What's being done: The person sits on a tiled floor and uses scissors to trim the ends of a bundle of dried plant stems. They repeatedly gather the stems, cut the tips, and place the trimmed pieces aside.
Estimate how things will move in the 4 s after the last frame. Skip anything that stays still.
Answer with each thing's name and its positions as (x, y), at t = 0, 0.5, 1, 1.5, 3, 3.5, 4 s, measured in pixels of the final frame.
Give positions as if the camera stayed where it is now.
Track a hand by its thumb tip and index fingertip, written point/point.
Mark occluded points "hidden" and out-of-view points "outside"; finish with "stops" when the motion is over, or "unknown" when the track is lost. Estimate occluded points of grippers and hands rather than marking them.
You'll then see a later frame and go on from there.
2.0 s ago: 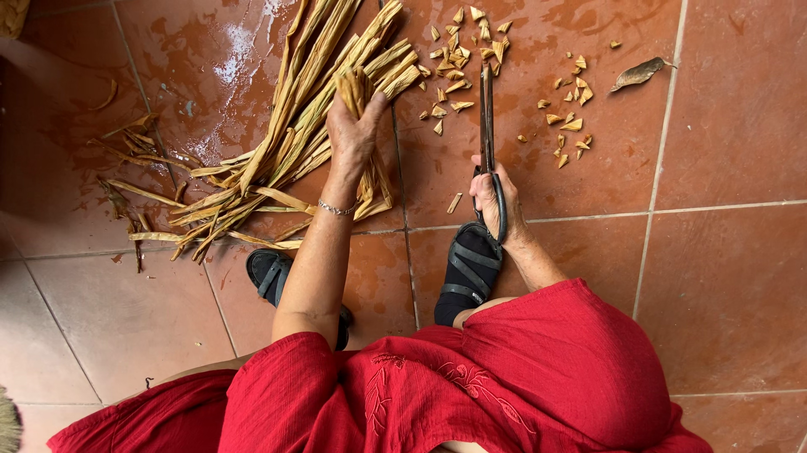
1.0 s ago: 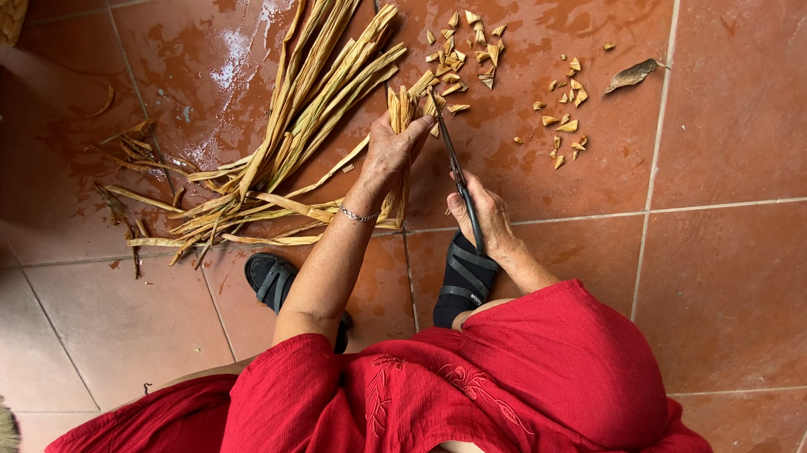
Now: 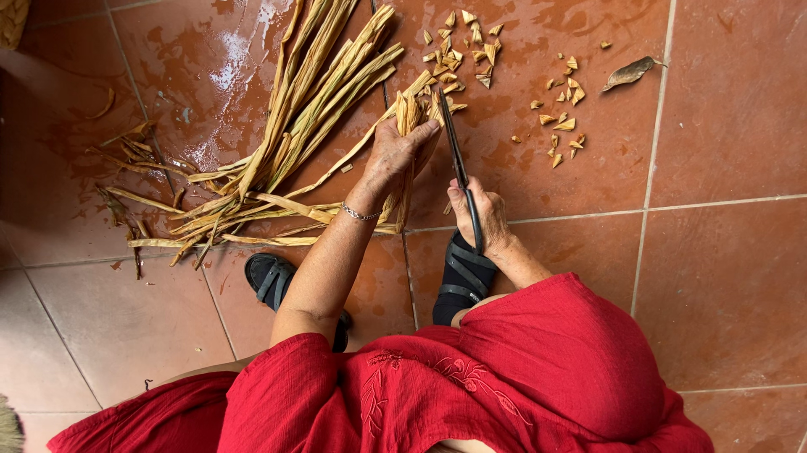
large black scissors: (462, 176) (473, 165) (461, 168) (464, 171) (460, 167) (472, 161) (468, 166)
bundle of dried stems: (406, 151) (397, 116) (404, 141) (415, 144) (403, 141) (386, 141) (363, 95)
left hand: (433, 126)/(430, 124) (412, 94)/(401, 85) (432, 119)/(429, 118) (440, 126)/(437, 128) (429, 116)/(427, 116) (405, 108)/(401, 104) (373, 84)/(359, 77)
right hand: (451, 189)/(457, 178) (465, 180)/(465, 168) (456, 186)/(458, 164) (457, 182)/(456, 175) (454, 186)/(455, 163) (464, 177)/(459, 170) (460, 181)/(456, 176)

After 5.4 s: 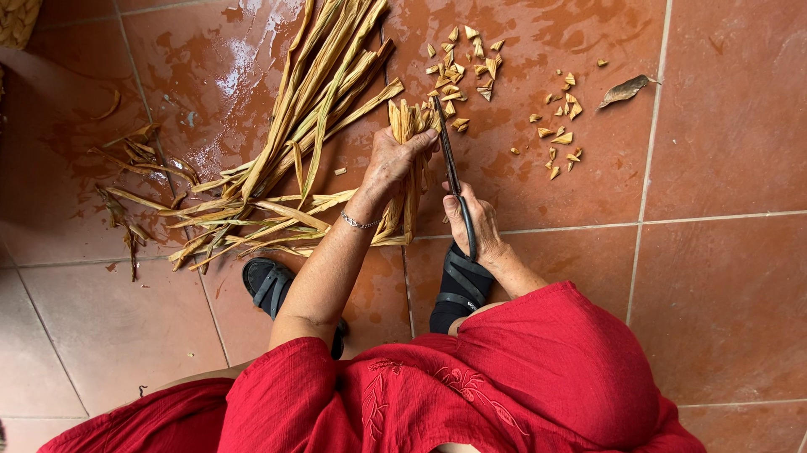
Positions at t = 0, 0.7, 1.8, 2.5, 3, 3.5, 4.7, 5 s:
large black scissors: (454, 180) (469, 167) (452, 174) (463, 169) (464, 164) (472, 147) (455, 169) (468, 152)
bundle of dried stems: (410, 154) (399, 155) (402, 153) (343, 107) (355, 104) (403, 166) (407, 147) (394, 143)
left hand: (433, 134)/(432, 138) (419, 128)/(416, 124) (423, 130)/(421, 132) (355, 83)/(355, 71) (365, 77)/(368, 68) (425, 150)/(423, 132) (429, 126)/(428, 126) (414, 118)/(413, 109)
right hand: (448, 198)/(450, 180) (461, 182)/(456, 177) (446, 190)/(446, 173) (456, 179)/(450, 182) (461, 176)/(451, 168) (467, 163)/(461, 150) (452, 185)/(448, 172) (455, 178)/(477, 151)

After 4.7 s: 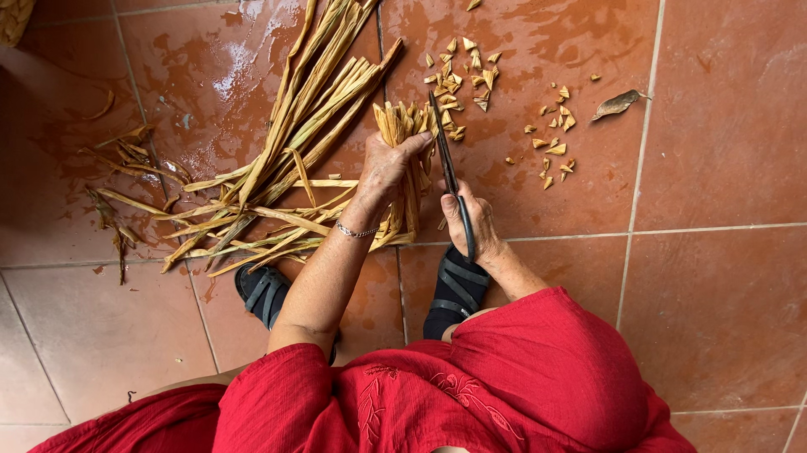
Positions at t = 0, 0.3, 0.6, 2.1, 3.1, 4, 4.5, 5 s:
large black scissors: (451, 179) (464, 163) (474, 149) (482, 163) (482, 163) (485, 160) (463, 179) (455, 180)
bundle of dried stems: (405, 156) (392, 152) (390, 119) hidden hidden hidden hidden hidden
bundle of dried stems: (288, 126) (288, 126) (288, 126) (294, 131) (309, 121) (358, 119) (403, 150) (415, 156)
left hand: (427, 136)/(426, 136) (412, 128)/(411, 120) (422, 103)/(412, 109) (318, 159)/(313, 156) (338, 144)/(332, 138) (382, 93)/(385, 103) (418, 124)/(423, 126) (423, 131)/(428, 133)
right hand: (448, 194)/(444, 181) (451, 187)/(472, 162) (479, 189)/(495, 147) unknown

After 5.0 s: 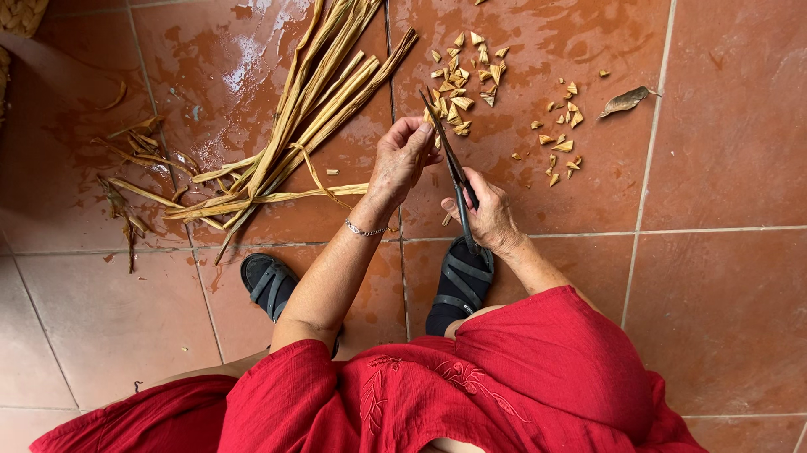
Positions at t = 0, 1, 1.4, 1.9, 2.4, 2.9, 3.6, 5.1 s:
large black scissors: (455, 174) (463, 168) (471, 164) (461, 165) (461, 168) (457, 177) (465, 164) (449, 170)
bundle of dried stems: (414, 148) (418, 150) (367, 91) (404, 145) (405, 151) (404, 154) (333, 108) (394, 156)
left hand: (425, 125)/(430, 127) (433, 134)/(435, 147) (396, 56)/(389, 56) (424, 121)/(422, 123) (426, 127)/(429, 133) (423, 134)/(427, 139) (363, 85)/(358, 85) (417, 130)/(418, 129)
right hand: (441, 199)/(458, 167) (457, 185)/(459, 181) (464, 179)/(464, 177) (457, 179)/(457, 168) (454, 181)/(457, 169) (450, 187)/(455, 188) (462, 176)/(453, 176) (447, 191)/(442, 170)

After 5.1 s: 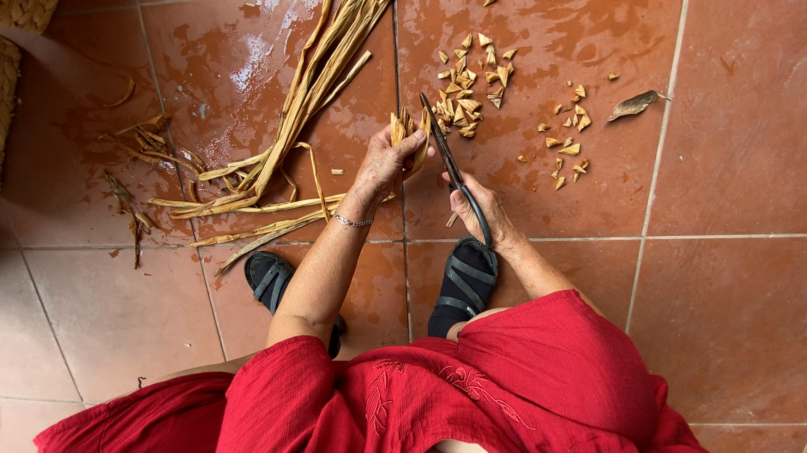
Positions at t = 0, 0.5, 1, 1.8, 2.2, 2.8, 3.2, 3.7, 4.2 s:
large black scissors: (454, 172) (454, 174) (452, 175) (461, 165) (469, 168) (468, 159) (469, 159) (464, 167) (474, 154)
bundle of dried stems: (398, 157) (396, 152) (396, 153) (392, 151) (313, 84) (386, 145) (396, 154) (409, 140) (373, 128)
left hand: (422, 131)/(423, 131) (416, 123)/(415, 131) (423, 131)/(416, 138) (407, 119)/(410, 129) (344, 51)/(333, 47) (417, 132)/(414, 131) (424, 146)/(417, 147) (435, 123)/(430, 123) (397, 101)/(392, 105)
right hand: (451, 193)/(447, 172) (445, 197)/(453, 165) (442, 197)/(456, 164) (454, 184)/(457, 179) (464, 181)/(457, 183) (468, 177)/(459, 162) (463, 179)/(463, 160) (457, 183)/(461, 167) (465, 173)/(462, 164)

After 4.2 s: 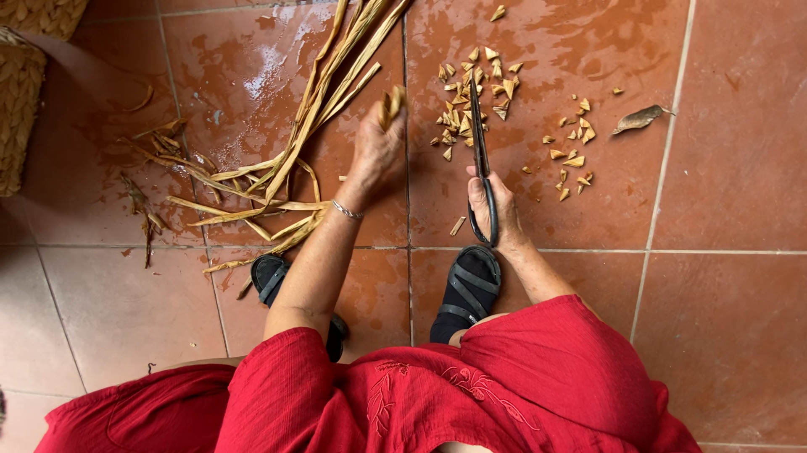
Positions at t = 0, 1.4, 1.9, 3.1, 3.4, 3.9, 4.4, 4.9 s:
large black scissors: (480, 162) (492, 148) (465, 167) (465, 173) (470, 168) (472, 167) (484, 148) (484, 149)
bundle of dried stems: (382, 136) (385, 152) (408, 134) (417, 146) (421, 151) (344, 97) (377, 156) (380, 146)
left hand: (405, 109)/(401, 114) (412, 140)/(410, 140) (436, 119)/(433, 117) (445, 132)/(446, 137) (448, 136)/(448, 143) (362, 82)/(353, 71) (396, 158)/(398, 152) (403, 134)/(396, 140)
right hand: (471, 181)/(469, 173) (488, 166)/(479, 148) (459, 189)/(465, 165) (459, 191)/(467, 171) (466, 183)/(463, 176) (467, 182)/(462, 185) (507, 146)/(469, 157) (471, 165)/(480, 150)

